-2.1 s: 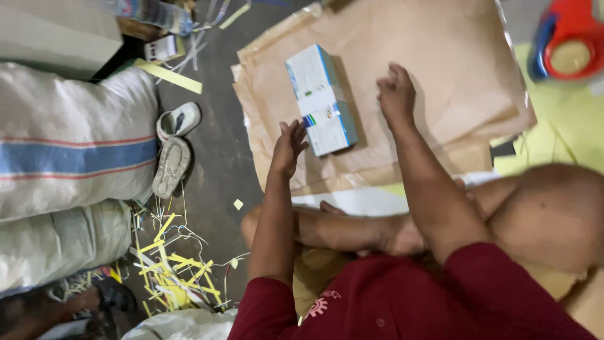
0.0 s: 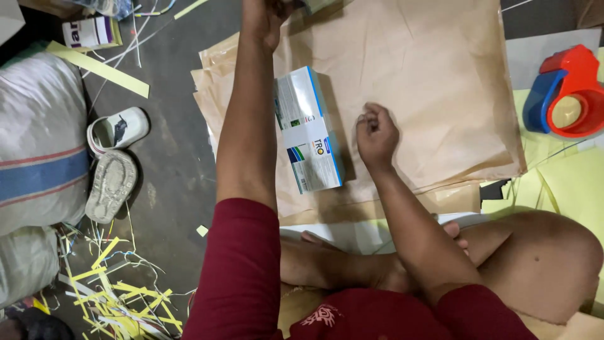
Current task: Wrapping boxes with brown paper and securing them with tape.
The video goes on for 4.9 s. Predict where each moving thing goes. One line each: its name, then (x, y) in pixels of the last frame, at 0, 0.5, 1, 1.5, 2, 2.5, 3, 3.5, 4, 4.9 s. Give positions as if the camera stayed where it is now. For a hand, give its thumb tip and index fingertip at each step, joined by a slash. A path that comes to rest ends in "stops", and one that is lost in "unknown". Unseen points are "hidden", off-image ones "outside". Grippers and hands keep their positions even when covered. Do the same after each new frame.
banded bundle of white and blue cartons: hidden (279, 35) (429, 207) (419, 245) (396, 230) (397, 214) (397, 216) (398, 215) (403, 132) (379, 115)
right hand: (362, 116)/(365, 107) outside (449, 233)/(445, 162) (448, 272)/(401, 225) (451, 251)/(412, 203) (445, 232)/(425, 179) (441, 235)/(424, 192) (460, 228)/(432, 177) (434, 94)/(405, 73) (383, 66)/(383, 61)

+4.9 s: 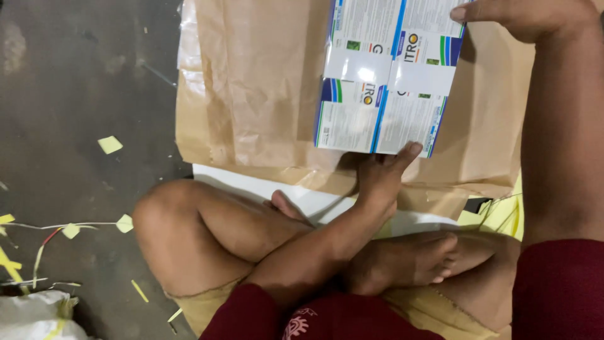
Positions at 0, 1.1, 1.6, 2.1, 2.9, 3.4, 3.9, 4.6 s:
banded bundle of white and blue cartons: (359, 71) hidden hidden hidden (363, 80) (349, 81) (348, 87) (354, 66)
banded bundle of white and blue cartons: (421, 77) (403, 103) (389, 109) (400, 104) (422, 95) (409, 94) (405, 98) (417, 80)
right hand: (464, 18)/(462, 13) (388, 163)/(409, 136) (386, 142)/(404, 138) (442, 129)/(431, 109) (449, 141)/(439, 102) (397, 141)/(417, 123) (403, 141)/(415, 122) (422, 101)/(435, 71)

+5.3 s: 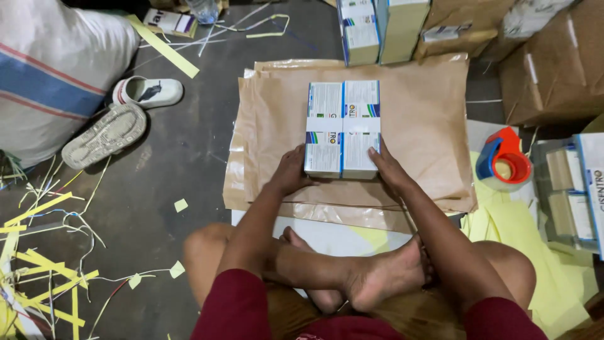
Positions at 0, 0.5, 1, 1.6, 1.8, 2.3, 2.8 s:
brown wrapping paper sheet: (361, 132) (361, 132) (361, 132) (357, 132) (360, 129) (372, 140) (352, 141)
left hand: (320, 177)/(314, 147) (324, 128)/(322, 135) (321, 126)/(321, 132) (318, 125)/(316, 130) (318, 125)/(317, 127) (323, 130)/(320, 133) (322, 139)/(318, 142)
right hand: (372, 147)/(378, 132) (376, 136)/(383, 122) (434, 151)/(460, 147) (442, 142)/(459, 142) (447, 144)/(464, 139) (457, 151)/(470, 144) (432, 161)/(443, 156)

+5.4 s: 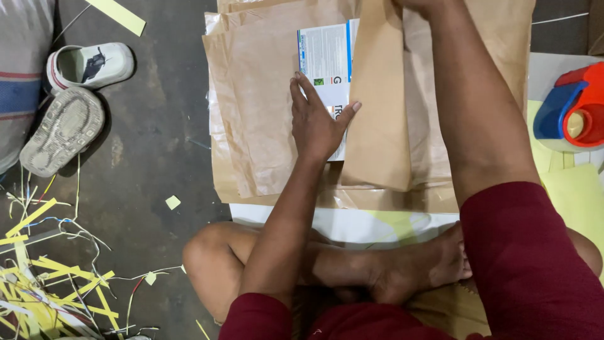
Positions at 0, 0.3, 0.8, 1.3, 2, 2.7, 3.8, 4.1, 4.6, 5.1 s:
brown wrapping paper sheet: hidden (359, 98) (358, 138) (351, 136) (322, 137) (359, 121) (356, 90) (353, 93) (351, 91) (336, 110)
left hand: (357, 105)/(294, 74) (356, 101)/(289, 71) (350, 106)/(311, 92) (349, 108)/(296, 91) (237, 131)/(230, 132) (353, 123)/(348, 121) (330, 104)/(297, 72) (332, 103)/(304, 68) (335, 99)/(300, 65) (348, 126)/(310, 103)

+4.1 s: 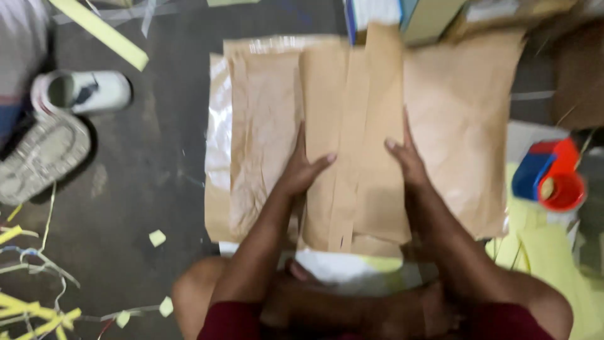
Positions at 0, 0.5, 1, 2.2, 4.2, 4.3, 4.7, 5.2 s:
brown wrapping paper sheet: (355, 146) (354, 145) (338, 163) (352, 142) (329, 174) (326, 175) (323, 182) (339, 180)
red and blue tape dispenser: (550, 178) (550, 178) (550, 178) (550, 178) (377, 145) (372, 145) (395, 153) (435, 149)
left hand: (334, 155)/(305, 117) (337, 151)/(303, 115) (350, 178)/(311, 154) (364, 171)/(341, 158) (381, 181)/(350, 161) (379, 180)/(348, 160) (377, 176)/(342, 155) (400, 195)/(377, 144)
right hand: (385, 141)/(401, 106) (380, 146)/(413, 112) (352, 161)/(357, 131) (369, 149)/(368, 122) (374, 163)/(360, 140) (374, 165)/(353, 140) (395, 175)/(374, 150) (423, 173)/(414, 146)

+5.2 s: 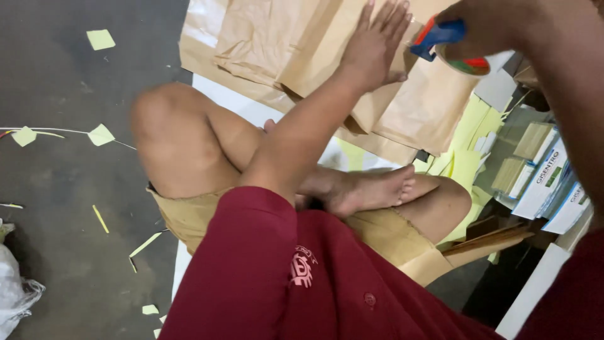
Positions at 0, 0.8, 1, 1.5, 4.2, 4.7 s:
brown wrapping paper sheet: (351, 47) (366, 50) (365, 40) (362, 15) hidden (360, 101)
red and blue tape dispenser: (453, 45) (444, 97) (425, 58) (413, 8) (379, 179) (412, 195)
left hand: (406, 80)/(410, 14) (354, 40)/outside (328, 49)/(305, 27) (331, 63)/(305, 50) unknown
right hand: (446, 56)/(448, 27) (448, 107)/(439, 85) (432, 67)/(425, 47) (425, 16)/(412, 2) (370, 179)/(390, 155) (393, 184)/(414, 172)

